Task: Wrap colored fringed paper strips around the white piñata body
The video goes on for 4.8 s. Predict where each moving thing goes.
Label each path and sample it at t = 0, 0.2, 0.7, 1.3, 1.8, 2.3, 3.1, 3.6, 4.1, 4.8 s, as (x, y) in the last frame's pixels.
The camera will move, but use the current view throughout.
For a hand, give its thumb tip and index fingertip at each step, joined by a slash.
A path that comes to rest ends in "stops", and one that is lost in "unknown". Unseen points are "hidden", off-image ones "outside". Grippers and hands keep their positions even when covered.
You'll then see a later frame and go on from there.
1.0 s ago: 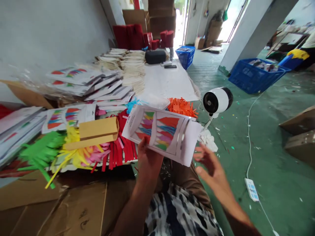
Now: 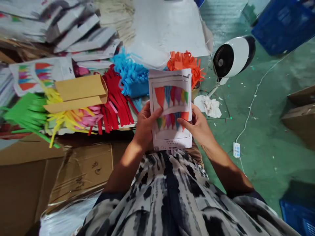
white box printed with colorful tassels: (171, 109) (168, 110) (158, 107) (161, 140) (167, 138) (165, 136) (172, 124) (170, 138) (170, 140) (170, 144)
left hand: (162, 108)/(158, 99) (161, 108)/(156, 99) (150, 111)/(145, 101) (153, 139)/(160, 118) (153, 133)/(158, 114) (153, 137)/(161, 120) (158, 128)/(158, 116) (169, 145)/(166, 140) (169, 146)/(163, 140) (151, 143)/(145, 128)
right hand: (178, 118)/(182, 104) (176, 117)/(180, 103) (186, 120)/(195, 99) (183, 137)/(178, 138) (194, 128)/(193, 124) (196, 125)/(192, 123) (205, 117)/(211, 94) (177, 138)/(178, 133) (177, 140)/(176, 134) (185, 139)/(190, 121)

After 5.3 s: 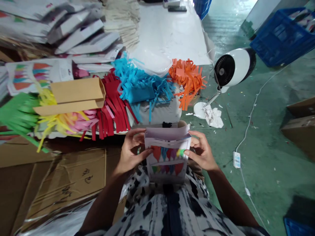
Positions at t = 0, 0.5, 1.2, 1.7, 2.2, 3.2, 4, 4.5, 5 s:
white box printed with colorful tassels: (167, 156) (168, 156) (167, 157) (168, 158) (173, 160) (176, 162) (173, 161) (171, 161) (166, 160)
left hand: (152, 153)/(142, 133) (152, 150)/(144, 133) (148, 133)/(146, 133) (151, 132)/(154, 129) (159, 130)/(162, 130) (161, 134)/(163, 133) (160, 136)/(165, 130) (161, 138)/(165, 137) (161, 143)/(163, 137)
right hand: (185, 153)/(189, 133) (185, 151)/(190, 134) (187, 137)/(189, 137) (190, 138)/(186, 136) (195, 139)/(189, 135) (204, 150)/(193, 142) (197, 147)/(190, 140) (198, 146)/(191, 140) (184, 146)/(179, 141)

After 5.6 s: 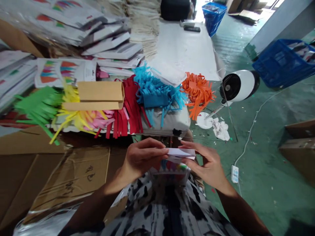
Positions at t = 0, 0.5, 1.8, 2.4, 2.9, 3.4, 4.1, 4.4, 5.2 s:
white box printed with colorful tassels: (172, 167) (150, 164) (137, 149) (144, 145) (142, 145) (142, 147) (159, 161) (161, 166) (161, 169)
tan sticker backing sheet: (99, 96) (99, 96) (161, 104) (160, 104) (159, 104) (156, 103) (161, 111) stops
left hand: (165, 157)/(169, 153) (153, 155)/(160, 145) (161, 119)/(165, 117) (165, 119)/(169, 118) (165, 119)/(169, 118) (165, 120)/(168, 118) (172, 135)/(179, 134) (171, 140)/(179, 138) (174, 144)/(183, 142)
right hand: (182, 159)/(181, 146) (169, 151)/(164, 144) (177, 96)/(177, 93) (165, 97)/(164, 95) (165, 97)/(165, 99) (169, 98)/(169, 101) (181, 135)/(183, 135) (181, 143)/(183, 144) (178, 141)/(182, 142)

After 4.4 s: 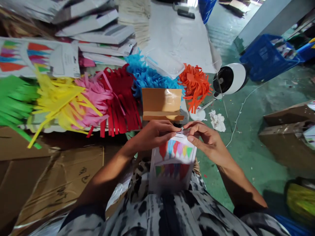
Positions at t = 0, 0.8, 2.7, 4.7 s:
white box printed with colorful tassels: (172, 163) (174, 165) (21, 39) (28, 38)
left hand: (176, 135)/(184, 132) (180, 139)/(188, 136) (10, 33)/(13, 32) (50, 99)/(64, 100)

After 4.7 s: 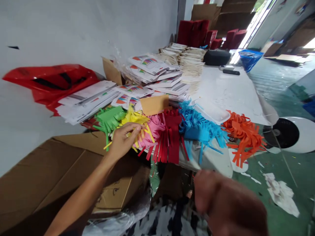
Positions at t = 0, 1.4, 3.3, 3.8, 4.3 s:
orange fringed paper sheet: hidden (252, 130) outside outside outside
left hand: (140, 129)/(144, 130) (236, 126)/(241, 126) outside outside outside/(262, 227)
right hand: (203, 201)/(201, 203) (255, 126)/(246, 126) outside unknown

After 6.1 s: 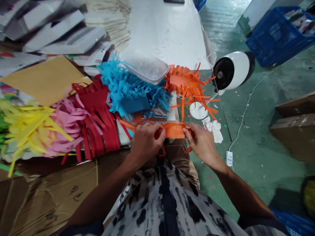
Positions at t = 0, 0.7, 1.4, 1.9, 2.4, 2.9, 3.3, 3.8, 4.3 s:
left hand: (164, 131)/(163, 132) (163, 127)/(161, 131) (179, 145)/(182, 133) (162, 142)/(168, 139) (175, 140)/(178, 134) (171, 137)/(176, 133) (167, 141)/(172, 138) (159, 135)/(158, 137) (159, 133)/(156, 135)
right hand: (185, 129)/(184, 128) (183, 125)/(189, 131) (193, 123)/(193, 119) (187, 141)/(181, 134) (186, 136)/(182, 134) (181, 137)/(177, 132) (207, 142)/(202, 132) (183, 136)/(182, 137) (181, 132)/(185, 136)

